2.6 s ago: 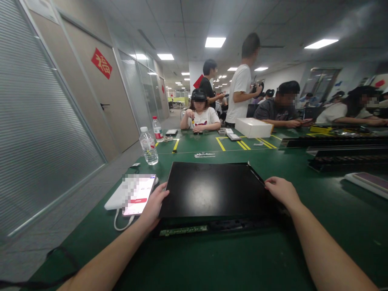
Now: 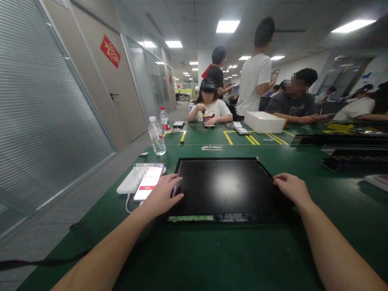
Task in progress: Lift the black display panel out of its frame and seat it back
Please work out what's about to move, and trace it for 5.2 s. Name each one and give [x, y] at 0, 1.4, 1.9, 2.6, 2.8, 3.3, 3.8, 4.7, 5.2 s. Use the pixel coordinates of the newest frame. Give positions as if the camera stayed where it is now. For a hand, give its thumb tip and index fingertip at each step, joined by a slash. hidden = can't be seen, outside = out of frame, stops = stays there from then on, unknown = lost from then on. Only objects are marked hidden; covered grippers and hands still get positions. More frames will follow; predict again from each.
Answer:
left hand: [182, 195]/[182, 180] [180, 212]/[194, 207] [175, 193]/[183, 187] [170, 194]/[184, 190] [170, 194]/[184, 189] [169, 193]/[177, 181] [170, 193]/[182, 184] [177, 183]/[174, 173] [182, 186]/[178, 174]

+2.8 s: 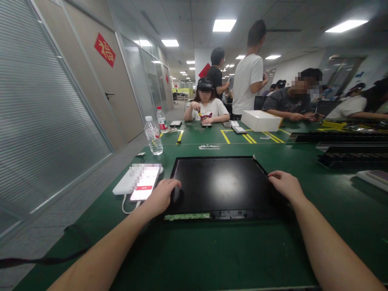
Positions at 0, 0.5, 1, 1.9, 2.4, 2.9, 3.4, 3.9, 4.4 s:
black display panel: [218, 183] [218, 183] [219, 183] [219, 179] [219, 180] [220, 179] [220, 179] [219, 177] [216, 173]
left hand: [167, 194]/[181, 189] [166, 193]/[174, 180] [168, 193]/[180, 183] [175, 183]/[171, 173] [179, 186]/[175, 174] [179, 184]/[175, 170] [180, 184]/[178, 170] [179, 181]/[176, 165] [173, 176]/[171, 161]

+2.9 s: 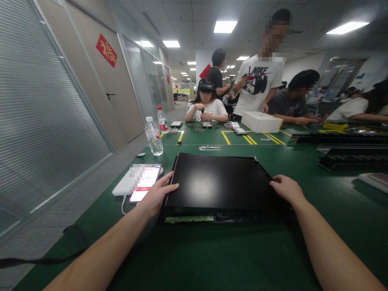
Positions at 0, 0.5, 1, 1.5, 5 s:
black display panel: [220, 180] [220, 181] [220, 179] [217, 175] [292, 166]
left hand: [179, 185]/[176, 171] [180, 185]/[178, 171] [179, 182]/[176, 166] [173, 178]/[171, 162] [185, 199]/[190, 190]

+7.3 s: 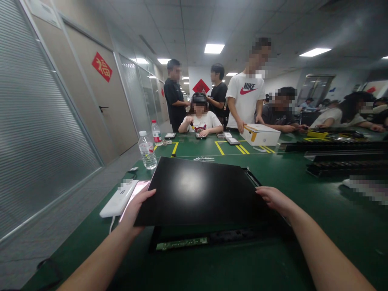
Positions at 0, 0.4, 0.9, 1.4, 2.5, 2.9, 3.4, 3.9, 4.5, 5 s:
black display panel: [203, 192] [204, 192] [207, 194] [208, 195] [213, 197] stops
left hand: [158, 191]/[161, 181] [160, 192]/[161, 181] [164, 194]/[163, 183] [166, 195]/[165, 184] [173, 202]/[174, 189] [170, 204]/[171, 190] [171, 203]/[170, 190] stops
right hand: [256, 192]/[254, 188] [258, 189]/[258, 183] [261, 189]/[261, 184] [263, 189]/[263, 184] [265, 189]/[264, 188] stops

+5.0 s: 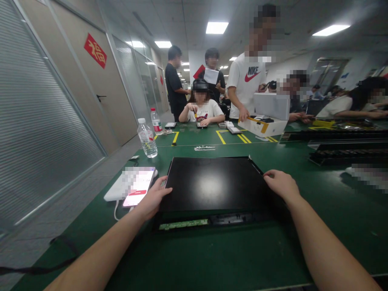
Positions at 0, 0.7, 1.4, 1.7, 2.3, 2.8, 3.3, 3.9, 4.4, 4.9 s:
left hand: [174, 189]/[172, 177] [173, 188]/[171, 176] [171, 194]/[170, 186] [171, 194]/[170, 186] [170, 195]/[170, 182] [170, 220]/[182, 198] [170, 221]/[185, 200] [170, 220]/[186, 205] [173, 216]/[183, 197] [165, 195]/[171, 192]

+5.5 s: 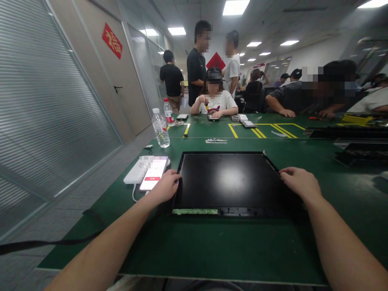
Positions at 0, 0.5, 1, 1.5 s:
left hand: [175, 183]/[183, 178] [175, 182]/[182, 173] [174, 179]/[184, 169] [182, 174]/[179, 166]

